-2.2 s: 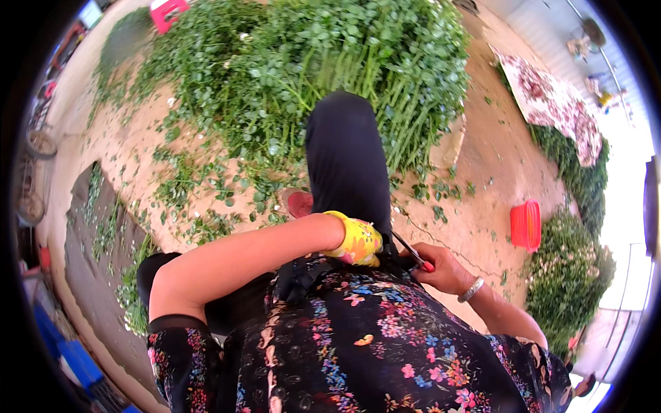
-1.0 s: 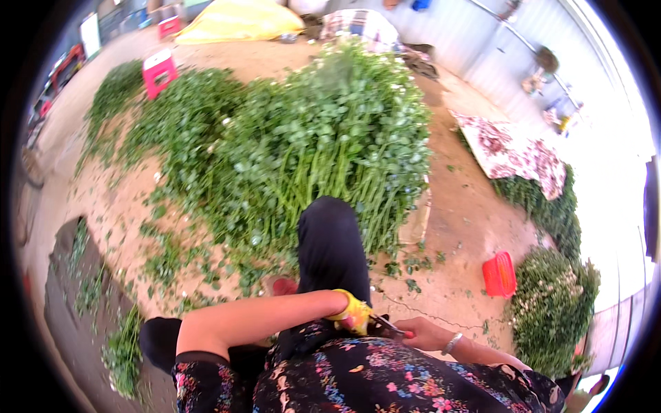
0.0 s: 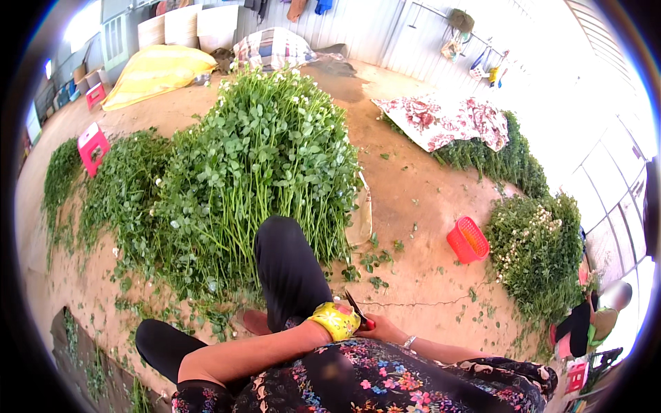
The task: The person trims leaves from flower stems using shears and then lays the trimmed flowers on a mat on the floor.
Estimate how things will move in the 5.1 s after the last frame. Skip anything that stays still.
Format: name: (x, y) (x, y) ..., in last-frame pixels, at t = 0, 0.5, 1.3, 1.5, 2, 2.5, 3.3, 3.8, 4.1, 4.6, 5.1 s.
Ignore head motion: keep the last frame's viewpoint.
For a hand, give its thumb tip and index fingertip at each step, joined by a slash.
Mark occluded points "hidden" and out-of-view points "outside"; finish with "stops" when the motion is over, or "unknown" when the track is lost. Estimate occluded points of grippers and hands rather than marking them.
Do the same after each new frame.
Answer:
red-handled shears: (358, 313) (328, 269) (262, 161) (196, 195) (184, 215) (164, 281) (118, 304) (136, 307) (149, 311) (153, 308) (161, 312)
single white flower stem: hidden hidden hidden hidden hidden (103, 284) (108, 329) (131, 395) outside outside hidden
left hand: (355, 329)/(351, 326) (379, 336)/(379, 329) (149, 241)/(154, 239) (166, 277)/(168, 276) (164, 307)/(165, 305) (125, 281)/(123, 276) (131, 329)/(130, 326) (134, 373)/(139, 373) outside outside unknown
right hand: (355, 336)/(355, 325) (360, 349)/(355, 329) (260, 190)/(254, 179) (200, 205)/(203, 199) (192, 227)/(195, 222) (172, 292)/(168, 288) (129, 310)/(124, 301) (144, 316)/(137, 308) (157, 319)/(149, 314) (163, 318)/(155, 313) (172, 316)/(166, 317)

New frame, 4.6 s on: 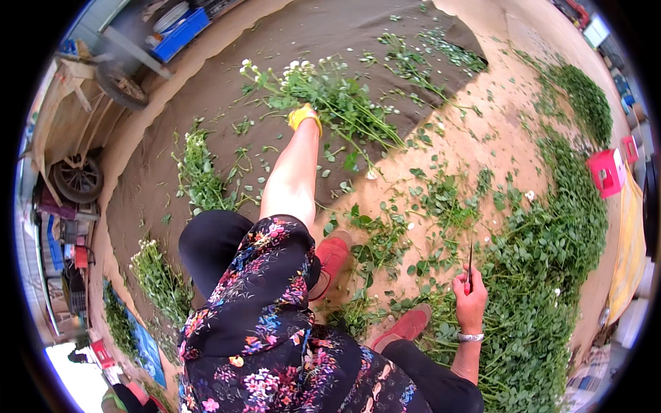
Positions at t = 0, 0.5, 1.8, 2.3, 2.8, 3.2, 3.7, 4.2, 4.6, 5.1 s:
red-handled shears: (470, 271) (462, 286) hidden hidden hidden hidden (476, 297) (476, 284) (471, 277) (467, 297)
single white flower stem: (294, 103) (181, 109) (268, 139) (259, 153) stops
slender bunch of long flower stems: (202, 173) (202, 173) (202, 173) (202, 173) (190, 216) (175, 240) (187, 238) stops
thick leafy bunch of flower stems: (163, 282) (163, 282) (163, 282) (163, 282) (163, 282) (163, 282) (163, 282) (163, 282) (167, 314) (163, 302)
left hand: (300, 104)/(293, 111) (157, 70)/(156, 78) (285, 143)/(280, 141) (225, 240)/(209, 245) (243, 233)/(230, 233) (225, 252)/(220, 254) (229, 249)/(227, 253) (211, 304)/(194, 308) (222, 339)/(212, 342) (205, 330)/(200, 329)
right hand: (455, 279)/(464, 265) (451, 300)/(454, 284) (478, 313)/(481, 302) (474, 295)/(477, 287) (464, 283)/(468, 278) (468, 292)/(472, 290) (465, 306)/(468, 293) (468, 296)/(470, 285) (464, 295)/(466, 282) (456, 315)/(461, 302)

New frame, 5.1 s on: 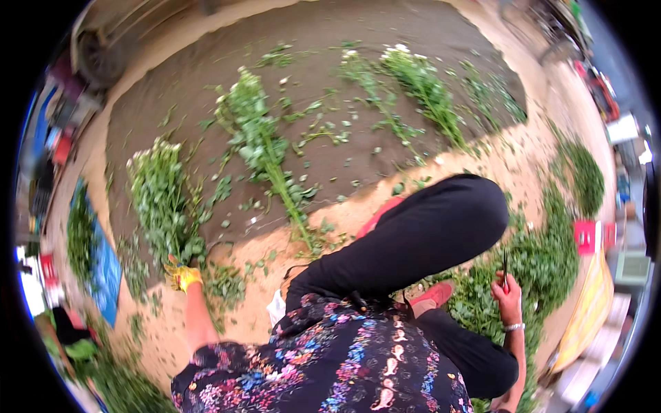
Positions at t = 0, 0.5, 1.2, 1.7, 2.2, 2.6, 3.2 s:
red-handled shears: (505, 272) (499, 269) (514, 241) (504, 270) (490, 315) (490, 315) (483, 317)
bunch of short white flower stems: (424, 90) (424, 90) (424, 90) (424, 90) (428, 88) (442, 78) (448, 82)
left hand: (198, 256)/(191, 253) (288, 291)/(284, 299) (351, 203)/(345, 210) (382, 117)/(377, 124) (432, 106)/(409, 94) (449, 85)/(430, 80) (461, 98)/(456, 84)
right hand: (495, 284)/(498, 276) (489, 281)/(491, 267) (508, 248)/(505, 243) (494, 270)/(495, 268) (481, 311)/(482, 312) stops

